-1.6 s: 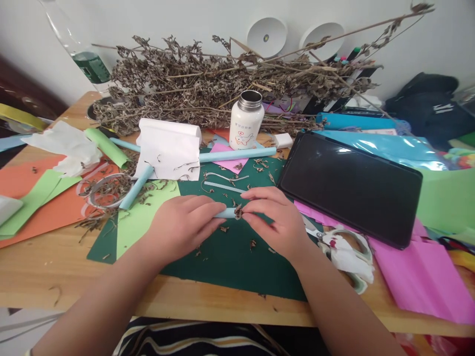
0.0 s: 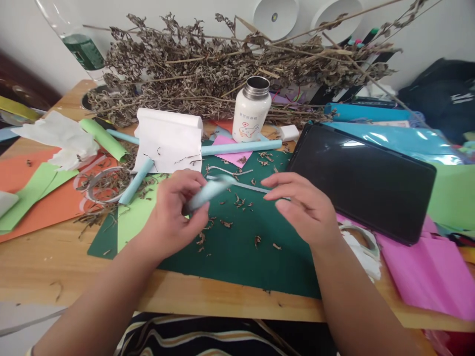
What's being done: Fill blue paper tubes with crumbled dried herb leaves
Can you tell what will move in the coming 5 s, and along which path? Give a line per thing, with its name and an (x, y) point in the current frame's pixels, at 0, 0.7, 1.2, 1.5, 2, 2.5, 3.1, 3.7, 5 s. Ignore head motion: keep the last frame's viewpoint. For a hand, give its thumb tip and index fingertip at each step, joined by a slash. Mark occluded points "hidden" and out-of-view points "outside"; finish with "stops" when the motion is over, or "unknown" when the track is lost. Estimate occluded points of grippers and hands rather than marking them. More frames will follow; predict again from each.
short light blue paper tube: (206, 195) (176, 190) (93, 106) (208, 160) (224, 200) (220, 201) (216, 200) (222, 199) (219, 204)
left hand: (205, 203)/(201, 186) (173, 198)/(174, 186) (106, 115)/(101, 107) (214, 165)/(216, 156) (218, 208)/(223, 196) (218, 204)/(222, 194) (214, 204)/(219, 194) (213, 202)/(219, 193) (216, 207)/(222, 199)
right hand: (277, 202)/(265, 201) (226, 223)/(224, 229) (196, 251)/(201, 234) (206, 239)/(205, 241) (272, 186)/(272, 185) (258, 201)/(258, 198) (265, 218)/(246, 204) (263, 206)/(263, 201) (262, 222)/(246, 218)

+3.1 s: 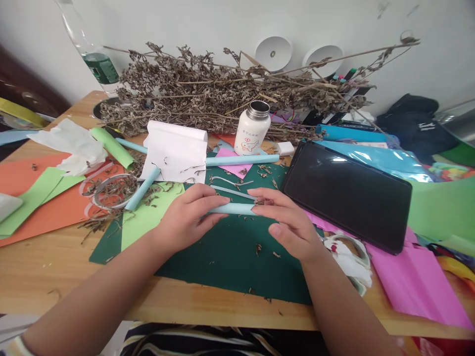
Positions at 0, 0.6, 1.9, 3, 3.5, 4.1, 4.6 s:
short light blue paper tube: (225, 208) (229, 207) (227, 211) (223, 201) (212, 189) (214, 191) (216, 193)
left hand: (222, 211)/(228, 202) (221, 210)/(227, 201) (224, 214)/(230, 206) (218, 204)/(221, 195) (212, 194)/(212, 185) (214, 197)/(214, 187) (215, 199)/(216, 189)
right hand: (270, 224)/(254, 211) (267, 213)/(268, 209) (267, 228)/(252, 224) (269, 204)/(262, 199) (248, 221)/(240, 204) (264, 236)/(261, 240) (261, 248)/(256, 239)

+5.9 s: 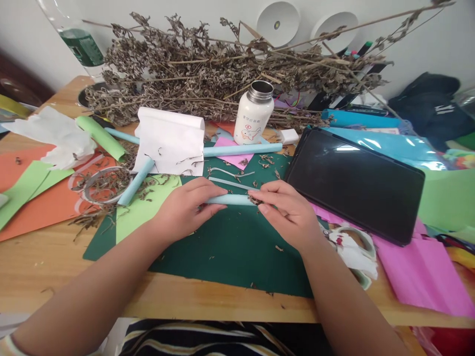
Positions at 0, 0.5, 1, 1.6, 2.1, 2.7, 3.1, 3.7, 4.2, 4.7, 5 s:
short light blue paper tube: (221, 200) (222, 202) (223, 207) (221, 202) (223, 206) (211, 187) (209, 186) (222, 206) stops
left hand: (221, 205)/(224, 195) (221, 208)/(226, 197) (222, 214)/(228, 203) (220, 209)/(224, 198) (223, 212)/(228, 201) (212, 196)/(216, 187) (208, 193)/(212, 183) (220, 210)/(227, 202) stops
right hand: (262, 205)/(245, 194) (261, 207)/(246, 200) (258, 210)/(259, 214) (266, 207)/(251, 208) (268, 217)/(255, 219) (275, 199)/(263, 199) (245, 215)/(246, 223) (266, 215)/(255, 217) (265, 235)/(245, 220) (259, 232)/(245, 218) (270, 223)/(255, 211)

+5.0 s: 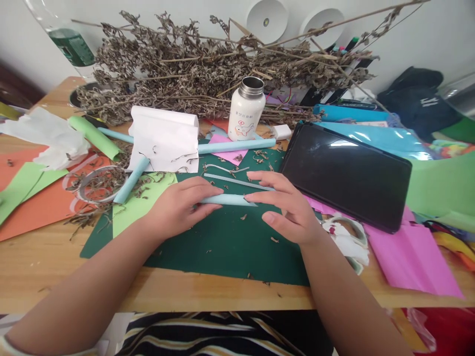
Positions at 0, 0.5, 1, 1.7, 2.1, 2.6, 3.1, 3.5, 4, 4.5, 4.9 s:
short light blue paper tube: (218, 200) (213, 186) (218, 196) (222, 204) (223, 202) (222, 205) (216, 206) (217, 217) (166, 156) (192, 172) (209, 191)
left hand: (217, 205)/(221, 194) (211, 192)/(213, 183) (215, 202)/(219, 191) (217, 208)/(223, 200) (216, 209)/(222, 197) (205, 189)/(210, 198) (201, 191)/(205, 200) (210, 205)/(212, 213) (151, 154)/(156, 158) (177, 167)/(182, 171) (197, 185)/(200, 189)
right hand: (262, 213)/(248, 202) (250, 217)/(249, 219) (256, 198)/(254, 200) (246, 233)/(242, 223) (251, 222)/(249, 224) (254, 231)/(246, 230) (253, 238)/(230, 217) (246, 248)/(259, 248) (265, 173)/(253, 174) (241, 159)/(238, 162) (239, 189)/(240, 191)

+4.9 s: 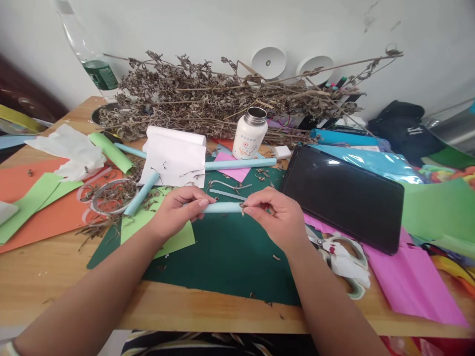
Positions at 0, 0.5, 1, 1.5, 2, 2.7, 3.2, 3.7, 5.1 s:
short light blue paper tube: (217, 208) (218, 215) (214, 216) (215, 214) (229, 217) (229, 214) (226, 214) (230, 215) (236, 236)
left hand: (208, 202)/(210, 205) (209, 205)/(212, 210) (207, 205)/(210, 209) (212, 204)/(214, 208) (213, 205)/(213, 213) (214, 207)/(209, 216) (213, 208)/(207, 217) (209, 206)/(210, 214) (233, 246)/(235, 230)
right hand: (246, 207)/(247, 209) (246, 236)/(238, 232) (249, 246)/(234, 234) (244, 240)/(254, 246) (248, 228)/(234, 236) (247, 220)/(253, 202) (246, 220)/(250, 221) (252, 231)/(240, 231) (319, 91)/(310, 93)

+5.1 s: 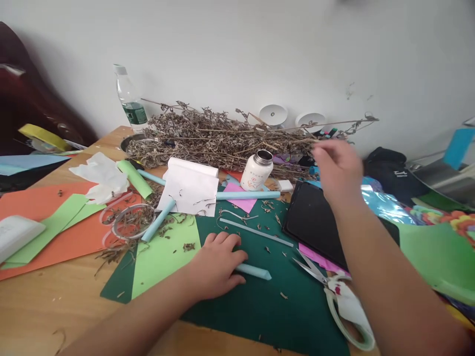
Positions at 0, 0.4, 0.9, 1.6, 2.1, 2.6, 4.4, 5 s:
thin bare dried stem: hidden hidden (224, 56) (236, 54) (234, 119) hidden hidden hidden
leafy dried herb branch: hidden hidden hidden hidden hidden (246, 115) (207, 85) (274, 83)
left hand: (246, 280)/(247, 263) (104, 157)/(108, 157) (93, 39)/(93, 52) (210, 140)/(210, 138) (213, 133)/(214, 130) (215, 127)/(213, 129) (110, 95)/(45, 38) (301, 212)/(289, 198)
right hand: (320, 153)/(313, 151) (271, 138)/(270, 137) (302, 97)/(298, 98) (344, 95)/(336, 97) (270, 118)/(269, 117) (286, 128)/(285, 132) (400, 228)/(370, 208) (308, 230)/(293, 212)

